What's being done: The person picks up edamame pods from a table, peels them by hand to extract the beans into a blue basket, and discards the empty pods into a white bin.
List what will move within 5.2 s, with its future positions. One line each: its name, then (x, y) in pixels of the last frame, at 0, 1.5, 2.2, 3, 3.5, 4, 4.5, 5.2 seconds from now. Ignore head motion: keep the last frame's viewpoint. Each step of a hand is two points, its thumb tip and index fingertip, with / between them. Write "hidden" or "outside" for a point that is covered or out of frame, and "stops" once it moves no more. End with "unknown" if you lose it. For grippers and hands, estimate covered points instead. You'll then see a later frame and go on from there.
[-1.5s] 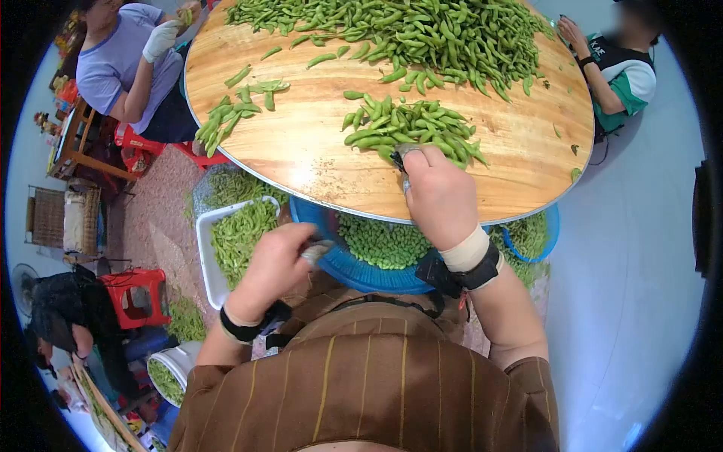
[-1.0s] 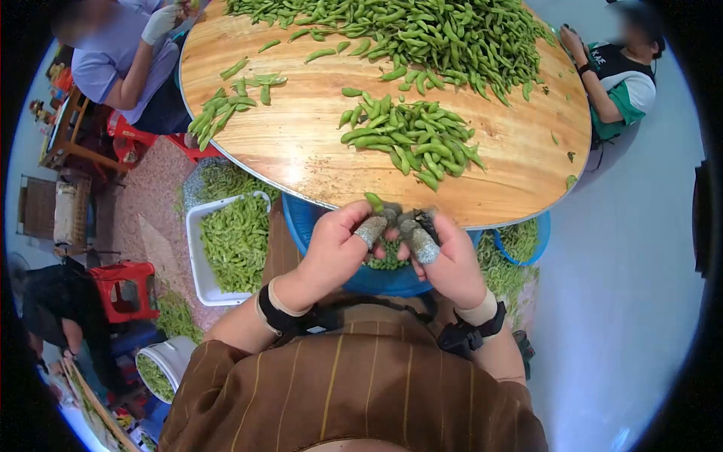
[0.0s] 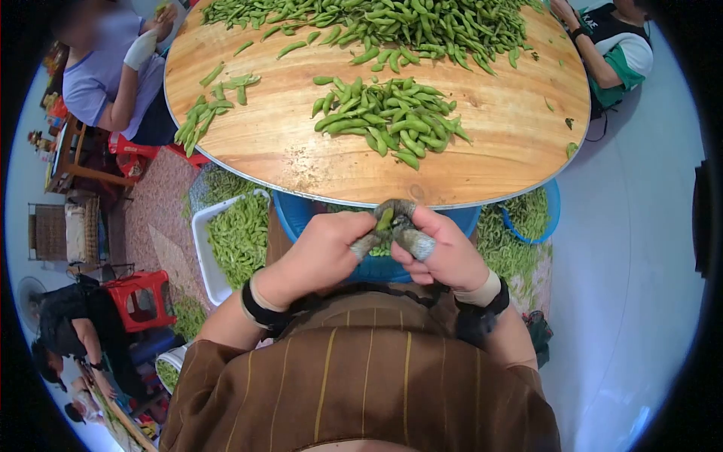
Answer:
green edamame pod: (385, 219) (373, 246) hidden hidden hidden hidden hidden hidden
green edamame pod: (407, 159) (407, 159) (403, 168) (378, 220) (382, 228) (381, 238) (381, 247) hidden
left hand: (368, 237)/(372, 231) (354, 265)/(366, 266) (278, 241)/(284, 220) (364, 238)/(374, 231) (377, 238)/(382, 249) (360, 244)/(367, 249) (360, 245)/(368, 262) (401, 170)/(401, 153)
right hand: (402, 242)/(381, 218) (402, 250)/(402, 238) (420, 185)/(431, 180) (396, 246)/(386, 221) (398, 245)/(384, 231) (393, 252)/(373, 233) (384, 258)/(376, 236) (407, 253)/(411, 241)

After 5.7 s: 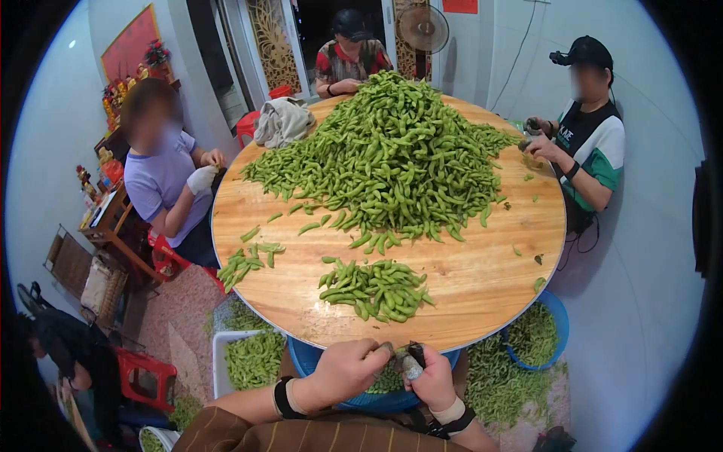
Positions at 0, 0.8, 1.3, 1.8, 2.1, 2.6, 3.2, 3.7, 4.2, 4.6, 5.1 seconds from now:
green edamame pod: hidden (382, 357) (374, 371) (362, 374) (362, 373) (360, 367) (363, 369) (362, 375) (365, 379) (363, 376) hidden
left hand: (377, 364)/(390, 350) (372, 367)/(379, 360) (358, 369)/(367, 370) (348, 367)/(359, 374) (357, 384)/(366, 367) (352, 375)/(361, 368) (349, 378)/(354, 369) (353, 378)/(359, 381) (361, 383)/(366, 384) (354, 377)/(358, 385) (363, 401)/(369, 397)
right hand: (401, 362)/(397, 355) (395, 379)/(385, 354) (382, 385)/(372, 366) (373, 379)/(376, 373) (373, 377)/(368, 370) (376, 386)/(372, 375) (370, 388)/(359, 378) (369, 386)/(359, 371) (374, 381)/(372, 380) (371, 378)/(368, 377) (381, 396)/(381, 398)

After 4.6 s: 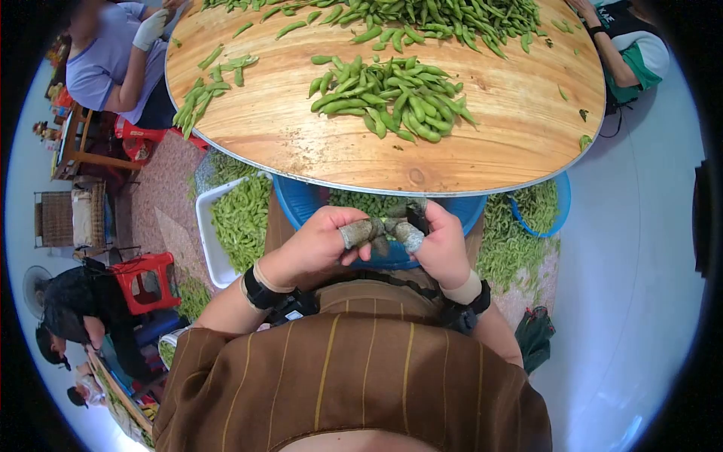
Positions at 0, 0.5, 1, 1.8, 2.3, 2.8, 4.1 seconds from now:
green edamame pod: hidden hidden hidden hidden (366, 193) (374, 207) hidden
left hand: (370, 228)/(376, 240) (386, 266)/(392, 259) (390, 167)/(406, 149) (275, 206)/(281, 188) (363, 205)/(373, 197) (359, 214)/(365, 204) (292, 230)/(281, 227)
right hand: (394, 228)/(389, 227) (407, 256)/(406, 257) (409, 248)/(417, 242) (404, 169)/(399, 143) (385, 220)/(382, 199) (389, 236)/(377, 215) (372, 235)/(367, 221)

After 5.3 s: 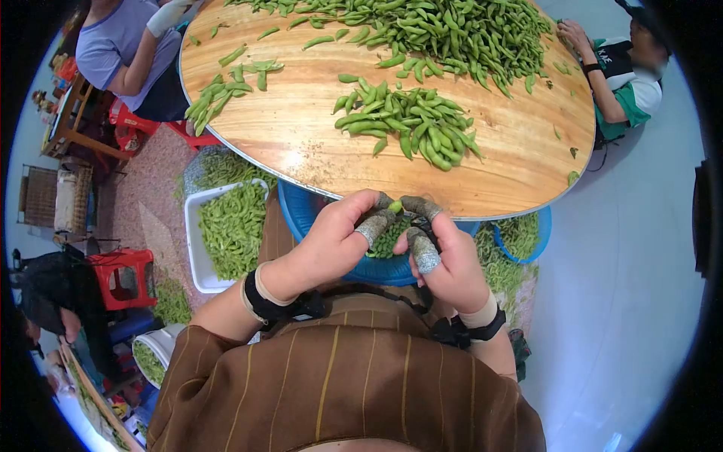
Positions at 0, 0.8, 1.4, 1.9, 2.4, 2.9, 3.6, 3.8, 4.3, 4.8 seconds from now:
green edamame pod: (394, 207) (399, 233) (391, 235) (390, 240) (387, 254) (383, 250) (372, 235) (375, 232) (372, 234) (391, 231)
left hand: (383, 221)/(392, 210) (384, 232)/(386, 244) (371, 244)/(373, 236) (383, 258)/(384, 261) (371, 272)/(374, 265) (370, 257)/(374, 248) (372, 250)/(385, 224) (368, 235)/(379, 219) (379, 245)/(378, 248) (368, 240)/(369, 248)
right hand: (411, 244)/(406, 217) (413, 243)/(394, 231) (407, 250)/(394, 241) (404, 250)/(402, 235) (393, 269)/(399, 254) (392, 271)/(398, 253) (391, 248)/(385, 235) (390, 250)/(385, 236) (391, 253)/(390, 237) (409, 247)/(406, 237)

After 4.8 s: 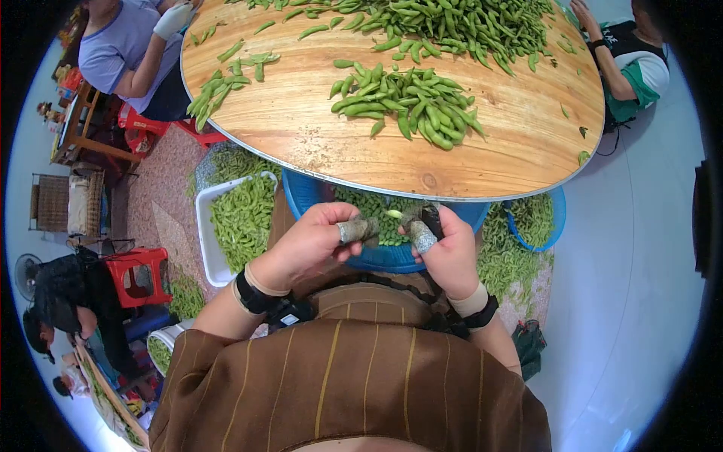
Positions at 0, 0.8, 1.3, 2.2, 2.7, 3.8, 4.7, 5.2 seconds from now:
green edamame pod: (392, 214) (389, 217) (363, 233) hidden hidden hidden hidden hidden
green edamame pod: (377, 128) (377, 128) (377, 128) (379, 155) (403, 214) (409, 214) (403, 221) (406, 226)
left hand: (367, 223)/(370, 232) (376, 228)/(378, 236) (352, 241)/(359, 249) (357, 162)/(360, 146) (391, 227)/(400, 215) (395, 226)/(400, 218) (386, 220)/(400, 231) (387, 225)/(394, 237)
right hand: (410, 230)/(407, 219) (413, 228)/(417, 214) (392, 249)/(388, 246) (409, 241)/(403, 225) (417, 225)/(411, 213) (418, 230)/(408, 221) (412, 239)/(400, 217) (418, 238)/(398, 222)

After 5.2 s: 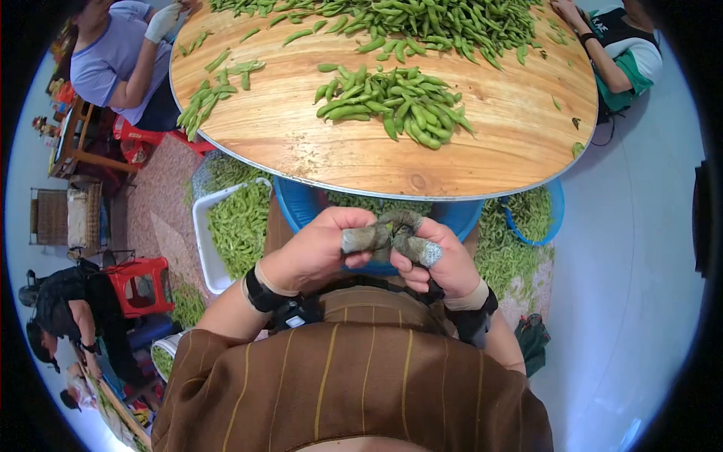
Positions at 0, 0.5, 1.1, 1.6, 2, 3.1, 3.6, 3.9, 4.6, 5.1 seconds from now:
green edamame pod: (394, 228) (381, 233) (370, 231) (367, 222) hidden hidden hidden hidden hidden hidden
green edamame pod: (427, 140) (427, 140) (427, 140) (427, 140) (427, 140) (419, 141) (414, 218) (388, 194) (395, 227) (385, 213)
left hand: (374, 228)/(383, 239) (360, 228)/(365, 252) (359, 229)/(365, 247) (354, 235)/(357, 223) (360, 245)/(363, 236) (278, 218)/(273, 211) (399, 230)/(401, 243) (379, 213)/(389, 209) (376, 244)/(383, 248) (363, 235)/(364, 221)
right hand: (405, 240)/(385, 225) (397, 249)/(386, 220) (381, 232)/(380, 210) (386, 226)/(387, 201) (383, 233)/(386, 215) (432, 156)/(436, 140) (429, 223)/(427, 195) (412, 230)/(398, 209) (409, 237)/(387, 222) (400, 225)/(382, 211)

